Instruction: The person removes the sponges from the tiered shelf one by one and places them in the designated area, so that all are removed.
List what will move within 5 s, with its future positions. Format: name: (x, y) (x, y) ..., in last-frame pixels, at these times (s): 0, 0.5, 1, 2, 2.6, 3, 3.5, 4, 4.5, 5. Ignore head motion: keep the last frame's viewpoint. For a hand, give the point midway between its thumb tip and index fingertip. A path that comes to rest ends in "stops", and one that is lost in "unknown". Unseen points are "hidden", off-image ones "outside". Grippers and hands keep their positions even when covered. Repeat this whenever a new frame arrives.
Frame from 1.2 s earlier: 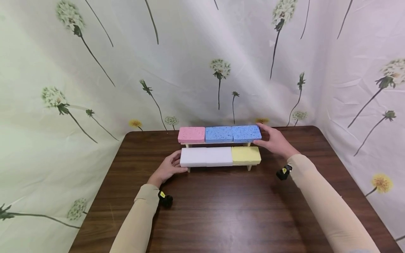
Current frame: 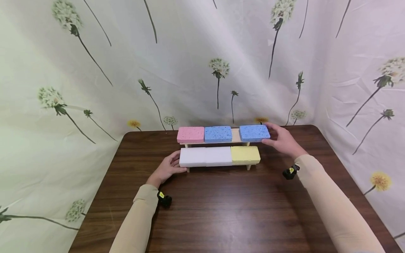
blue sponge: (254, 133) (259, 133) (268, 133) (268, 140) (266, 145) stops
right hand: (255, 132) (260, 132) (268, 133) (267, 139) (265, 144) (264, 145) (264, 145) (264, 144) (263, 144) (266, 141)

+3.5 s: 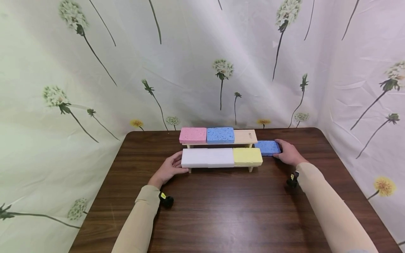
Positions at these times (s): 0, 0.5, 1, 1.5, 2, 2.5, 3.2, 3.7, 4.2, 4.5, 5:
right hand: (266, 147) (266, 146) (266, 146) (269, 143) (263, 134) (249, 129) (230, 133) (224, 133) stops

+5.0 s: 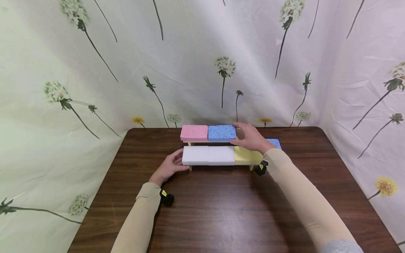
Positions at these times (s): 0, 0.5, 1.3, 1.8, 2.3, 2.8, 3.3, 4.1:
blue sponge: (222, 133) (224, 133) (232, 132) (237, 132) (243, 132) (249, 132) (255, 131) (261, 131)
right hand: (223, 132) (225, 132) (232, 132) (237, 132) (244, 133) (250, 132) (255, 131) (262, 132)

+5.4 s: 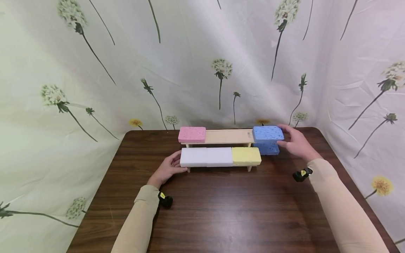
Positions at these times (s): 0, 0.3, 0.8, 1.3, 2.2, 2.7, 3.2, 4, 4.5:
blue sponge: (268, 134) (270, 134) (274, 135) (278, 136) (287, 140) (292, 143) (294, 145) (292, 148) (291, 147)
right hand: (270, 133) (271, 134) (276, 135) (280, 136) (289, 140) (293, 143) (296, 145) (294, 149) (292, 148)

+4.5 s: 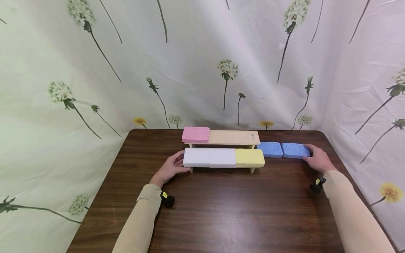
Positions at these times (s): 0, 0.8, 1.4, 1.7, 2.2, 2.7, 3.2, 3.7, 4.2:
right hand: (296, 151) (295, 150) (286, 143) (276, 138) (258, 131) (244, 131) (227, 130) (215, 131) (209, 132)

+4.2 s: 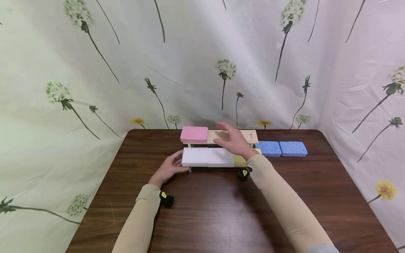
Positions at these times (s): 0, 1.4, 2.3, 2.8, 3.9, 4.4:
pink sponge: (194, 134) (194, 134) (194, 134) (194, 134) (199, 134) (205, 134)
right hand: (207, 131) (196, 134) (195, 134) (194, 134) (199, 134) (206, 135)

